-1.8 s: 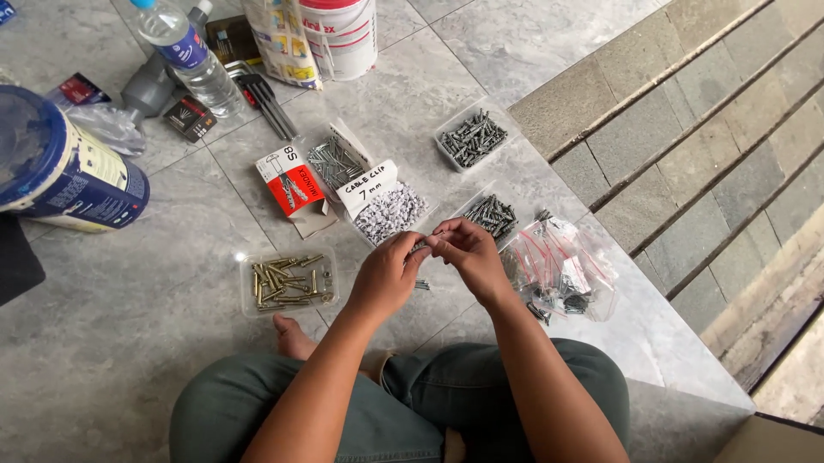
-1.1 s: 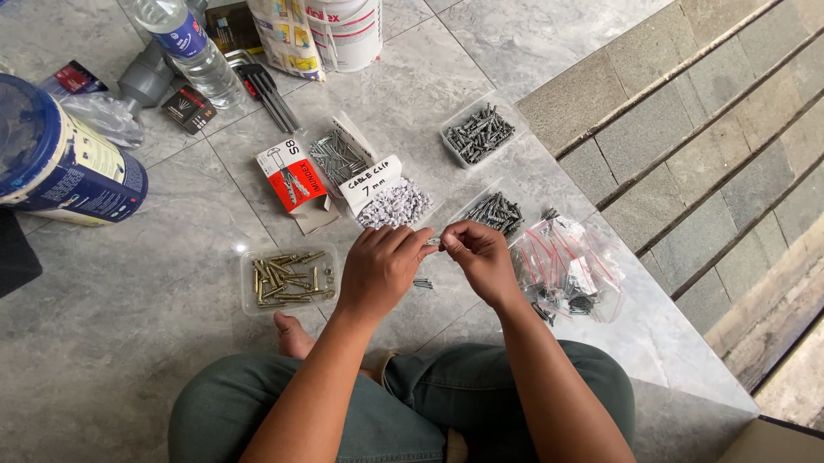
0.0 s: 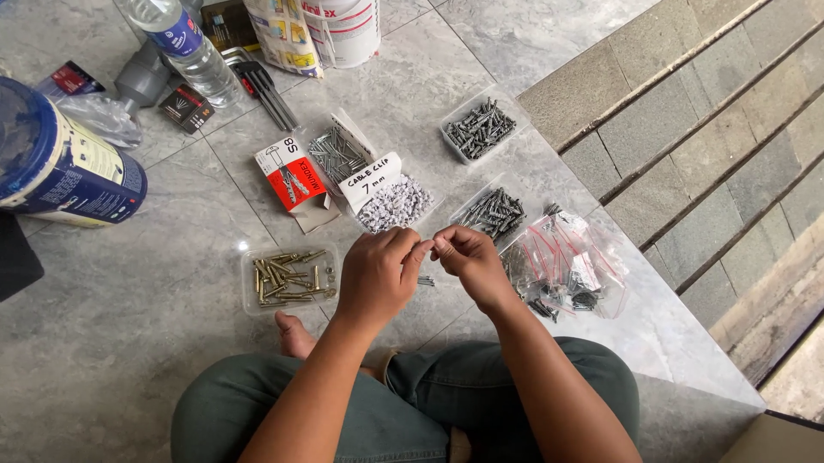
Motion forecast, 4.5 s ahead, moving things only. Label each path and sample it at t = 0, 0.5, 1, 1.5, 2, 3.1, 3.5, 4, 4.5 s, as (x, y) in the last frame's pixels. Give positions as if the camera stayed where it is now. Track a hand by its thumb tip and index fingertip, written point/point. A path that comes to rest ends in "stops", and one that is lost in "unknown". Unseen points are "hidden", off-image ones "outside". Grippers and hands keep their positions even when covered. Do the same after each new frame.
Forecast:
grey plastic wall plug: hidden hidden (424, 244) (421, 246) (404, 254) hidden hidden hidden hidden
left hand: (429, 243)/(417, 251) (426, 240)/(418, 246) (418, 236)/(407, 266) (407, 230)/(405, 275) (390, 234)/(383, 258) (390, 280)/(384, 270) (397, 281)/(392, 274) (323, 231)/(316, 202) (325, 209)/(331, 209)
right hand: (436, 238)/(432, 250) (436, 239)/(433, 252) (433, 241)/(432, 246) (429, 242)/(432, 246) (429, 255)/(430, 250) (430, 273)/(416, 252) (419, 281)/(415, 264) (415, 274)/(414, 259) (416, 261)/(414, 253)

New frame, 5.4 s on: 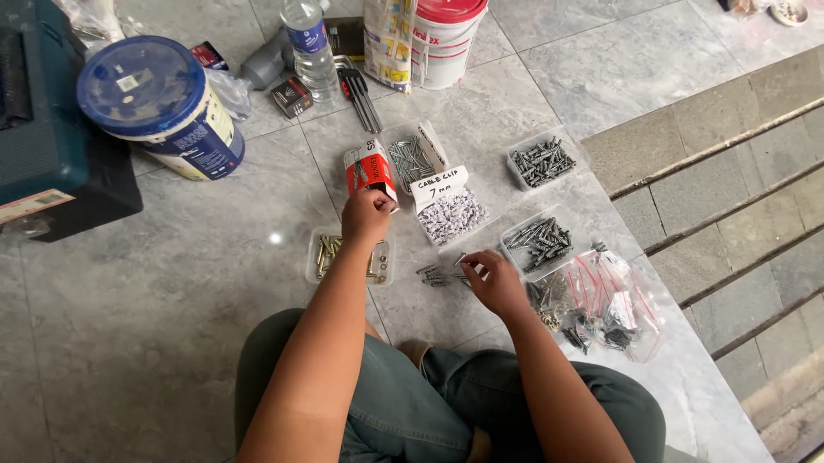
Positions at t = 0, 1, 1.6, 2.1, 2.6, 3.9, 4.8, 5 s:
small clear plastic zip bag: hidden (480, 297) (467, 275) (471, 275) (468, 289) (511, 308) (467, 283) (463, 285)
left hand: (391, 207)/(391, 206) (479, 295)/(479, 288) (463, 278)/(454, 267) (454, 255)/(453, 250) (455, 266)/(451, 259) (430, 377)/(427, 355) (448, 275)/(427, 251) (466, 294)/(460, 265)
right hand: (464, 268)/(464, 263) (477, 305)/(478, 291) (486, 282)/(489, 277) (492, 281)/(493, 281) (492, 284)/(489, 277) (535, 307)/(535, 301) (490, 283)/(488, 282) (481, 285)/(476, 287)

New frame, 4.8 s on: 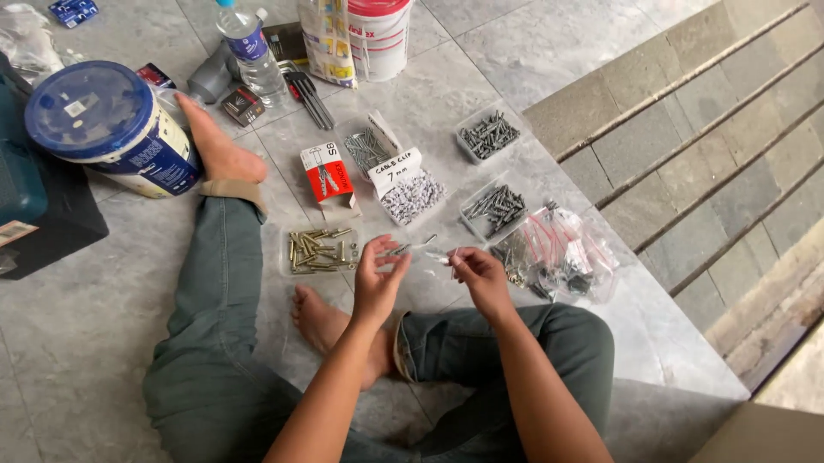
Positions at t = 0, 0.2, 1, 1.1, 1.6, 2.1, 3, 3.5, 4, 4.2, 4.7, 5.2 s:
small clear plastic zip bag: (431, 261) (428, 263) (437, 255) (437, 253) (439, 253) (433, 257) (421, 259) (405, 255) (406, 265) (408, 266) (425, 260) (425, 261)
left hand: (411, 255)/(390, 237) (431, 270)/(423, 246) (440, 251)/(427, 251) (448, 254)/(436, 246) (435, 251)/(433, 249) (439, 250)/(430, 243) (432, 296)/(428, 234) (421, 263)/(408, 246) (409, 265)/(421, 256) (420, 268)/(425, 258) (415, 245)/(433, 248) (418, 247)/(440, 245)
right hand: (453, 258)/(451, 257) (445, 261)/(441, 264) (448, 251)/(446, 245) (442, 256)/(444, 252) (445, 253)/(449, 241) (438, 266)/(437, 257) (444, 256)/(429, 261) (451, 263)/(451, 258) (446, 269)/(448, 266) (455, 248)/(453, 244) (449, 242)/(442, 239) (441, 264)/(443, 259)

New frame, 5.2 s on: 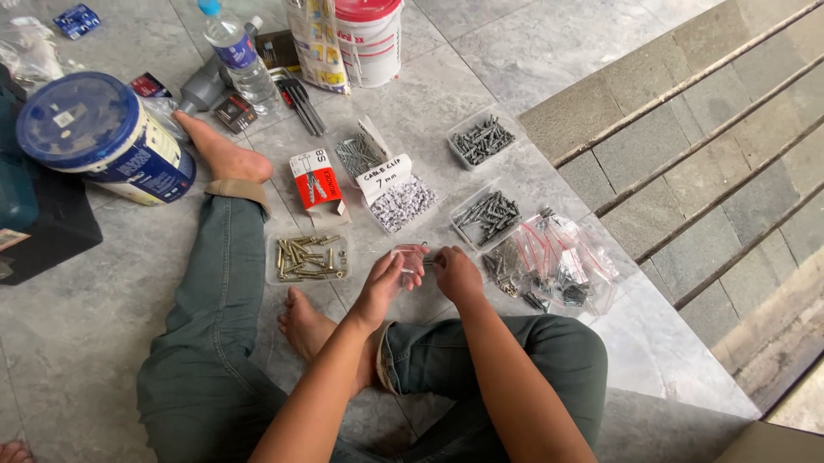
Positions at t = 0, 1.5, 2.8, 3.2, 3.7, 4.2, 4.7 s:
left hand: (400, 251)/(425, 249) (391, 239)/(420, 239) (407, 247)/(429, 256) (382, 236)/(418, 239) (378, 239)/(421, 242) (392, 237)/(429, 243) (397, 235)/(432, 245)
right hand: (435, 267)/(437, 263) (432, 271)/(429, 254) (418, 259)/(419, 248) (432, 270)/(433, 259) (434, 267)/(436, 261) (440, 233)/(442, 221) (419, 249)/(417, 247)

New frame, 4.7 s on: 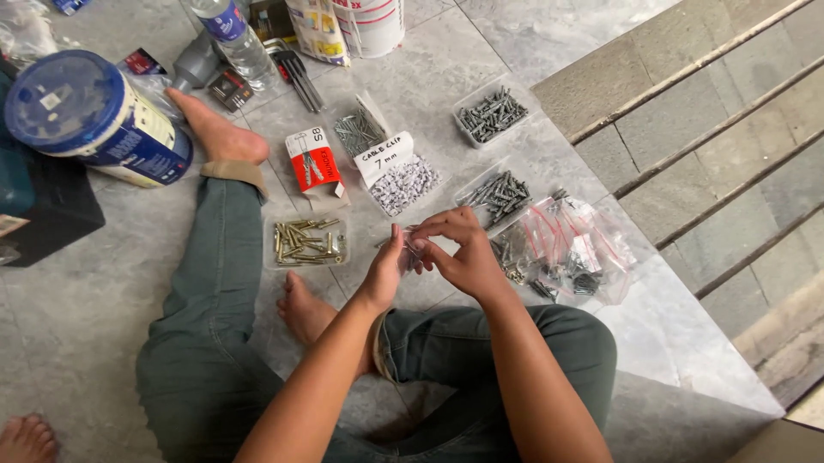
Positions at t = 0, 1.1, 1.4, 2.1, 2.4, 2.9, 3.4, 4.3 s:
small clear plastic zip bag: (412, 252) (392, 249) (415, 251) (392, 253) (382, 257) (382, 257) (405, 268) (363, 263)
left hand: (396, 225)/(435, 234) (372, 224)/(408, 220) (406, 235)/(425, 229) (368, 231)/(404, 224) (355, 236)/(393, 226) (360, 240)/(389, 228) (397, 244)/(420, 238) (328, 228)/(383, 221)
right hand: (418, 241)/(415, 239) (436, 219)/(441, 209) (422, 239)/(429, 230) (422, 232)/(420, 226) (413, 273)/(406, 259) (424, 239)/(422, 229) (419, 259)/(407, 256) (417, 269)/(409, 255)

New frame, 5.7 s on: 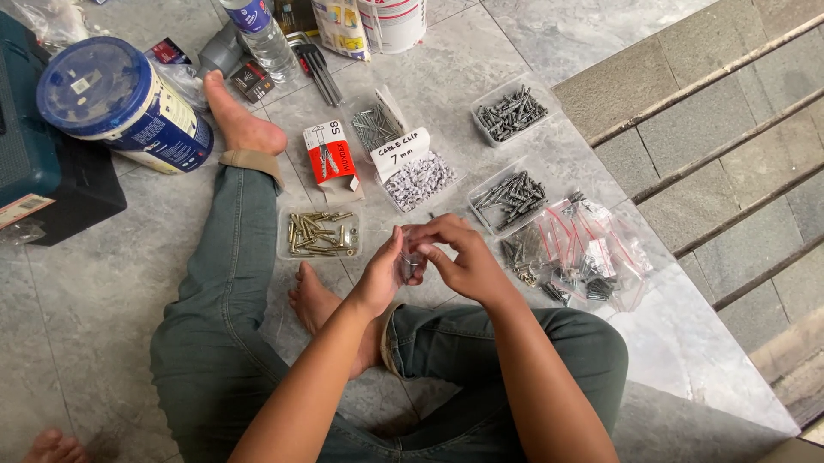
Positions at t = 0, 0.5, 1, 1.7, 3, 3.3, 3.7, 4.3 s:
small clear plastic zip bag: (411, 261) (384, 257) (394, 257) (399, 259) (414, 251) (417, 246) (412, 238) (419, 256)
left hand: (397, 224)/(430, 229) (359, 224)/(399, 222) (374, 225)/(411, 225) (383, 226)/(416, 228) (396, 233)/(424, 230) (398, 221)/(431, 219) (388, 208)/(430, 206) (409, 226)/(436, 222)
right hand: (418, 247)/(414, 241) (438, 258)/(437, 248) (437, 218)/(436, 213) (435, 236)/(424, 229) (432, 233)/(437, 228) (434, 234)/(426, 228) (422, 269)/(432, 256) (466, 231)/(468, 225)

